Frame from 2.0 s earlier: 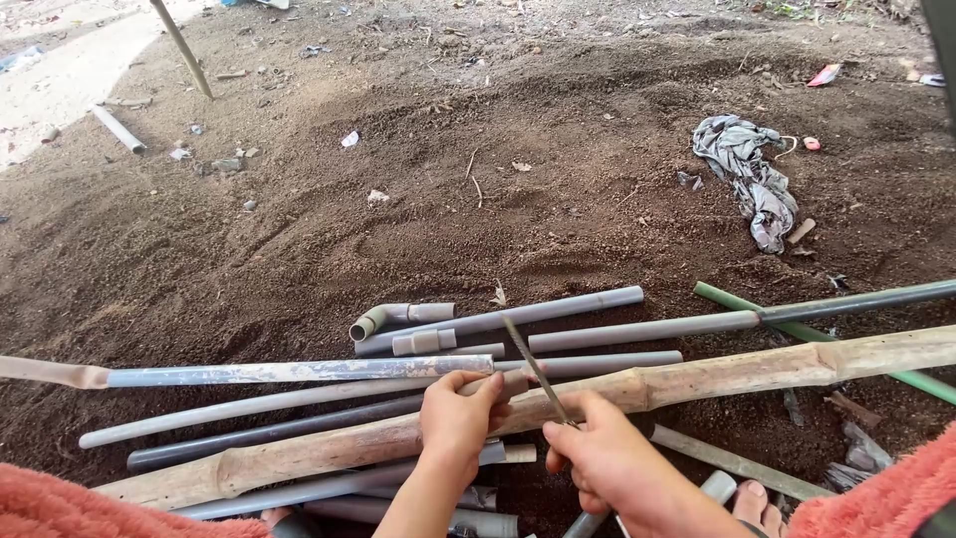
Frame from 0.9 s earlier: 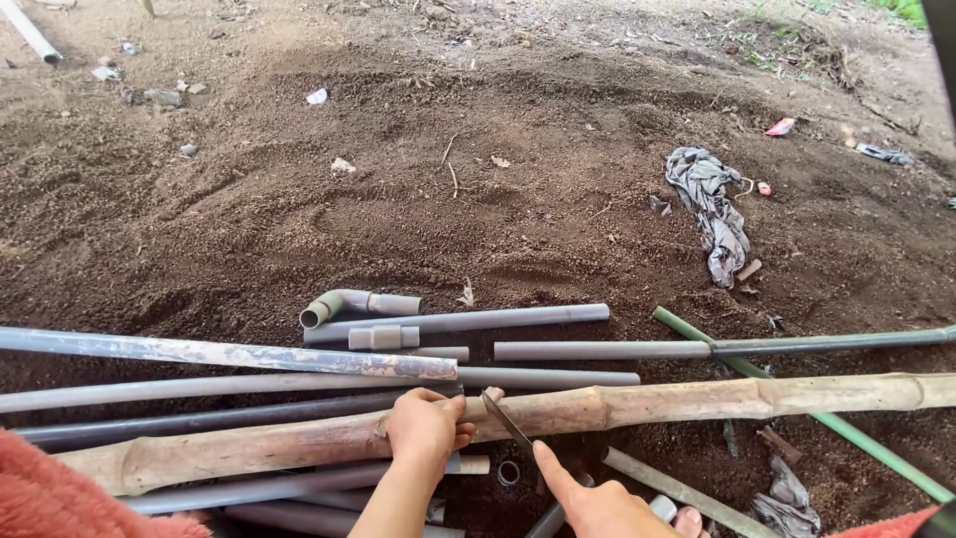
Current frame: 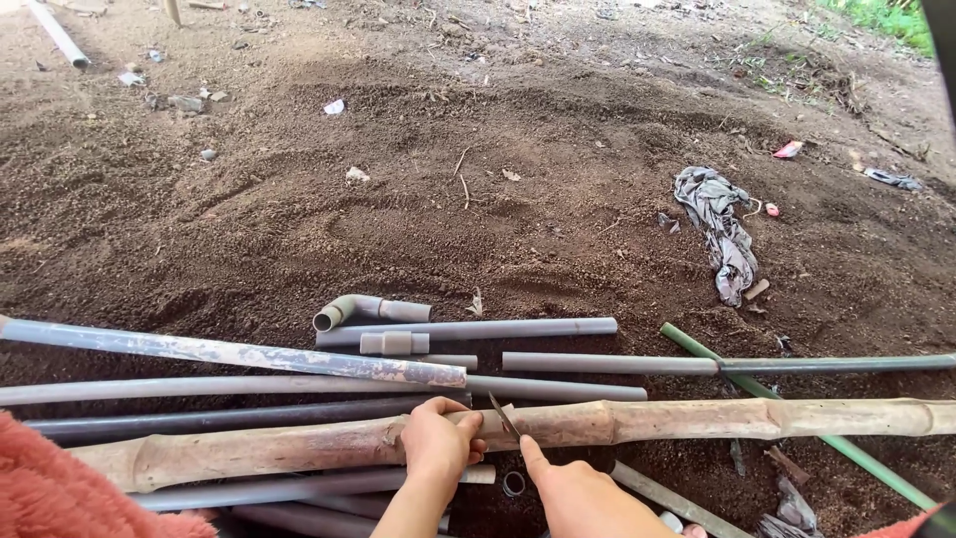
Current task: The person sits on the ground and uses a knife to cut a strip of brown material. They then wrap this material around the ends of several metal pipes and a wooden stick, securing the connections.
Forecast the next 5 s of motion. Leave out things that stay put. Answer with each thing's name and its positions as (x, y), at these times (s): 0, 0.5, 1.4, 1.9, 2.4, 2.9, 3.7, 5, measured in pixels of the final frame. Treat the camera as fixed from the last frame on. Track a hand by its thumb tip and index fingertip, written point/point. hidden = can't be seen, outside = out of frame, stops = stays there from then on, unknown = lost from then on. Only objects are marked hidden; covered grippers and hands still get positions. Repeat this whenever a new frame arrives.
right hand: (555, 511)/(527, 441) (560, 522)/(528, 431) (563, 507)/(533, 435) (553, 499)/(528, 437) (559, 518)/(527, 437) (579, 531)/(539, 441) (557, 483)/(530, 430) (571, 504)/(532, 436)

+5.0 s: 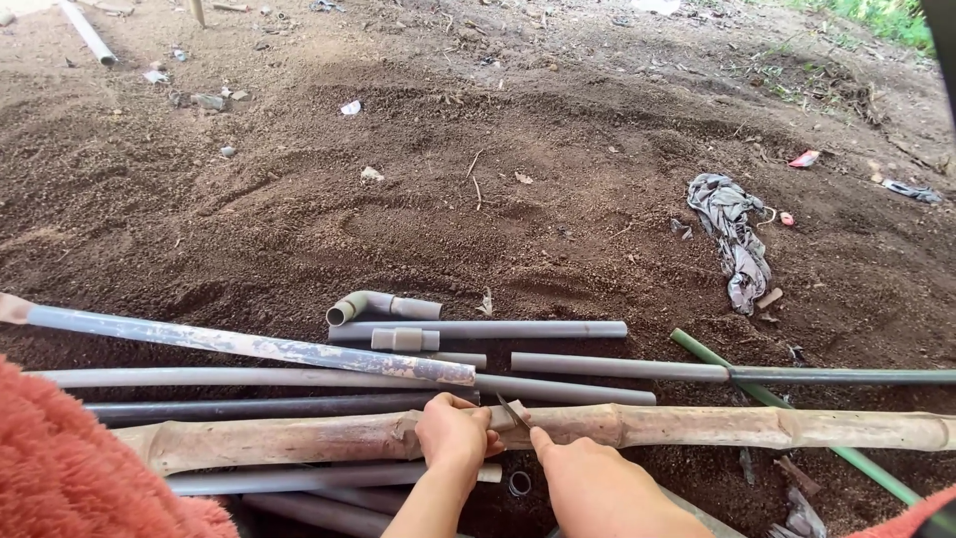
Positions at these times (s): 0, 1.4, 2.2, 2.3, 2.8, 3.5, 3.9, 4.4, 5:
right hand: (576, 501)/(539, 433) (571, 489)/(535, 434) (572, 514)/(538, 436) (589, 527)/(541, 443) (577, 524)/(536, 434) (567, 525)/(534, 439) (565, 517)/(531, 435) (569, 524)/(529, 441) (557, 509)/(541, 446)

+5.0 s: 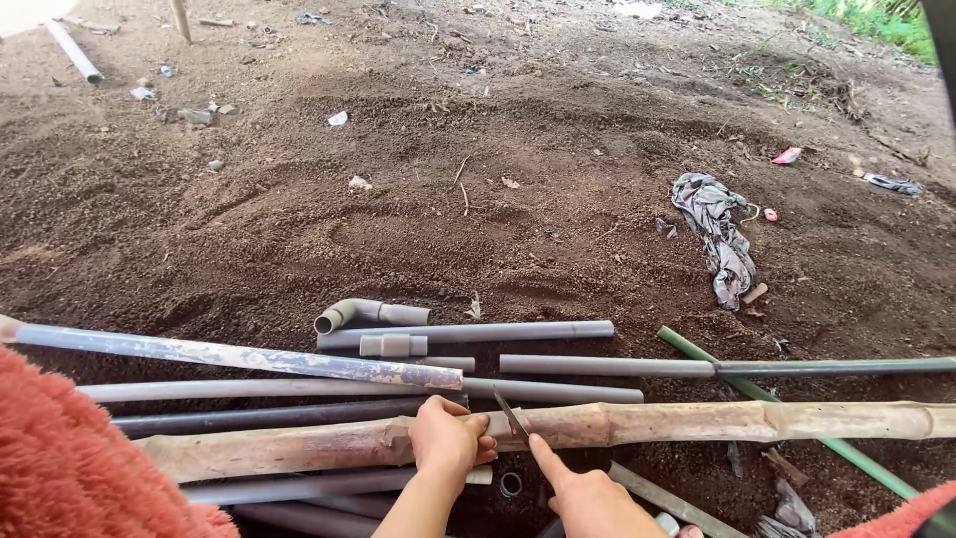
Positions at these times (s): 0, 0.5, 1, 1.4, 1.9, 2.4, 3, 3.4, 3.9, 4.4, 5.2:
thin saw blade knife: (523, 432) (579, 362) (646, 366) (694, 378) (694, 372) (687, 394) (644, 396) (641, 390) (652, 436) (614, 408) (605, 400)
short flat brown strip: (494, 424) (546, 398) (575, 366) (584, 370) (603, 369) (587, 385) (556, 369) (553, 360) (535, 380) (523, 393) (570, 399)
left hand: (480, 421)/(467, 419) (534, 391)/(524, 395) (568, 361)/(552, 359) (578, 366)/(560, 357) (590, 368)/(588, 367) (612, 410)/(591, 388) (549, 361)/(552, 380) (549, 352)/(554, 368) (551, 394)/(553, 387) (536, 405)/(541, 402) (577, 414)/(564, 415)
right hand: (551, 501)/(534, 441) (588, 387)/(595, 379) (617, 378)/(617, 348) (644, 373)/(637, 345) (660, 367)/(650, 376) (641, 386)/(633, 364) (634, 371)/(580, 351) (628, 384)/(583, 341) (601, 402)/(569, 350) (594, 415)/(560, 350) (595, 409)/(581, 385)

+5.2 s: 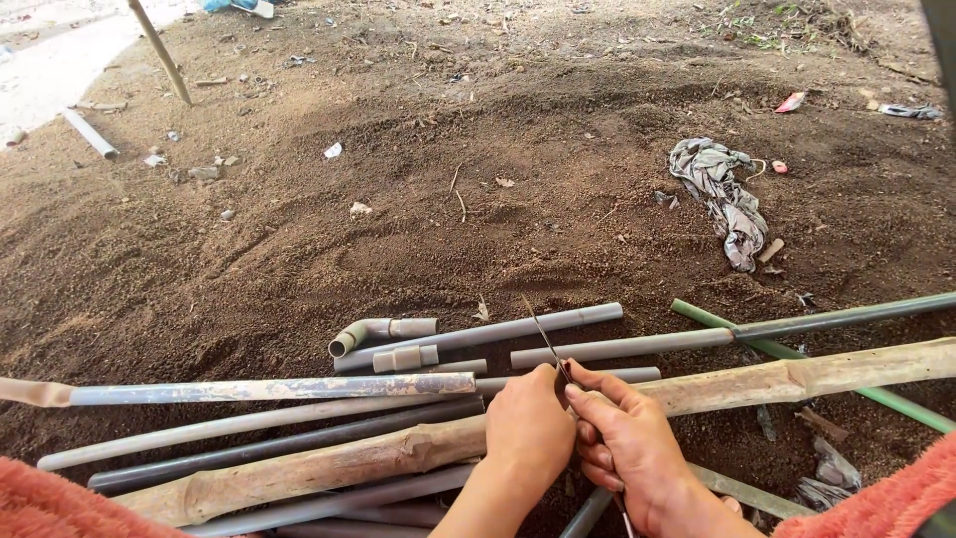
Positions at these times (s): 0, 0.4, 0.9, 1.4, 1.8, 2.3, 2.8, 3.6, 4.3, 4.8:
thin saw blade knife: (569, 381) (559, 397) (543, 413) (556, 400) (598, 389) (612, 412) stops
short flat brown strip: (557, 386) (543, 397) (520, 402) (547, 388) (533, 382) (516, 395) (532, 468) (570, 407) (553, 430) (545, 481)
left hand: (565, 399)/(554, 402) (550, 421)/(547, 424) (533, 420)/(541, 435) (552, 414)/(548, 422) (538, 410)/(553, 418) (519, 411)/(531, 431) (566, 473)/(562, 487) (581, 414)/(601, 419) (565, 439)/(557, 440) (567, 466)/(573, 475)
right hand: (576, 392)/(563, 370) (571, 409)/(550, 381) (551, 422)/(529, 382) (565, 408)/(547, 383) (608, 362)/(554, 352) (581, 427)/(637, 366) (558, 422)/(560, 463) (593, 364)/(584, 416) (577, 383)/(602, 437) (558, 418)/(576, 465)

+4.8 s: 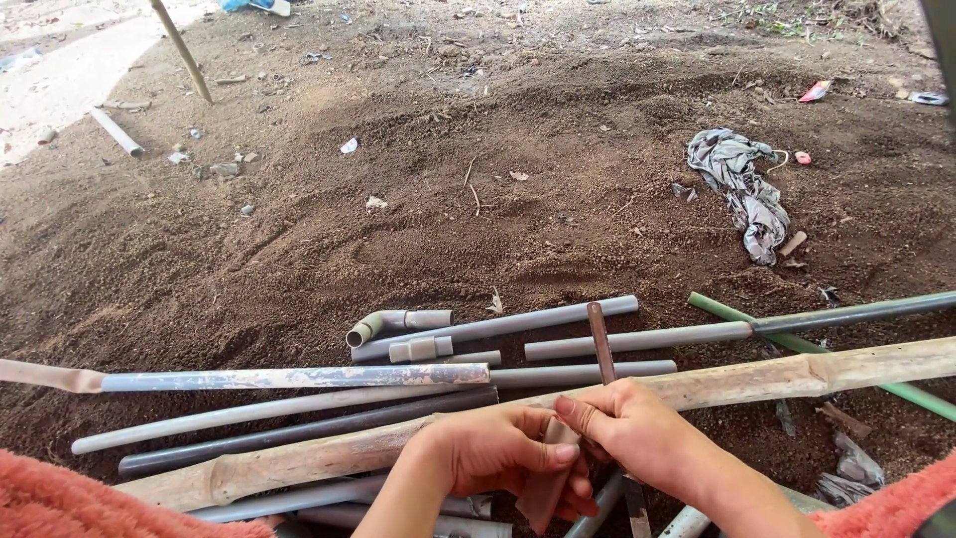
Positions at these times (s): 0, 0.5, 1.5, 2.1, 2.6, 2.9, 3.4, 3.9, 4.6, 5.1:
short flat brown strip: (548, 471) (563, 435) (599, 398) (537, 442) (562, 408) (568, 398) (574, 397) (544, 429) (591, 403) (534, 431)
left hand: (570, 456)/(576, 465) (574, 440)/(582, 440) (591, 410)/(590, 415) (573, 420)/(565, 452) (569, 432)/(571, 417) (570, 432)/(568, 413) (593, 423)/(580, 403) (571, 433)/(549, 421) (583, 423)/(582, 420) (554, 414)/(534, 411)
right hand: (562, 408)/(579, 455) (587, 384)/(601, 426) (618, 394)/(626, 399) (574, 402)/(573, 436) (574, 379)/(598, 436) (589, 373)/(596, 415) (598, 371)/(602, 411) (572, 393)/(583, 435) (605, 403)/(609, 436) (665, 380)/(679, 408)

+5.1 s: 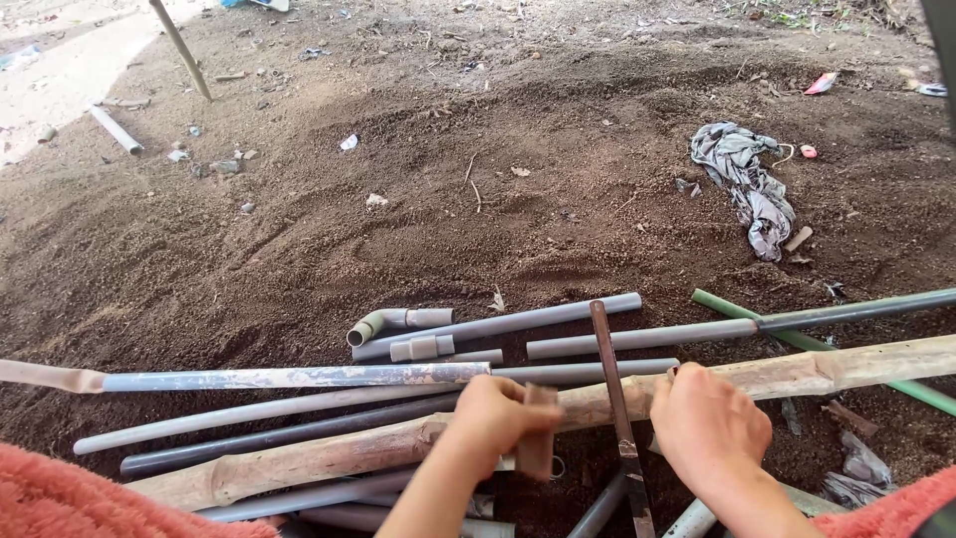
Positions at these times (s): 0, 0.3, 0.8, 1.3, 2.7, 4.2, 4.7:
short flat brown strip: (536, 432) (545, 383) (557, 385) (559, 391) (483, 456) (504, 375) (548, 389)
left hand: (556, 415)/(536, 412) (549, 357)/(542, 365) (567, 370)/(529, 353) (565, 382)/(532, 358) (490, 405)/(481, 391) (496, 338)/(481, 320) (539, 355)/(526, 312)
right hand: (669, 381)/(683, 409) (565, 385)/(548, 407) (572, 388)/(552, 409) (572, 398)/(557, 416) (485, 432)/(473, 458) (500, 357)/(488, 378) (557, 358)/(530, 373)

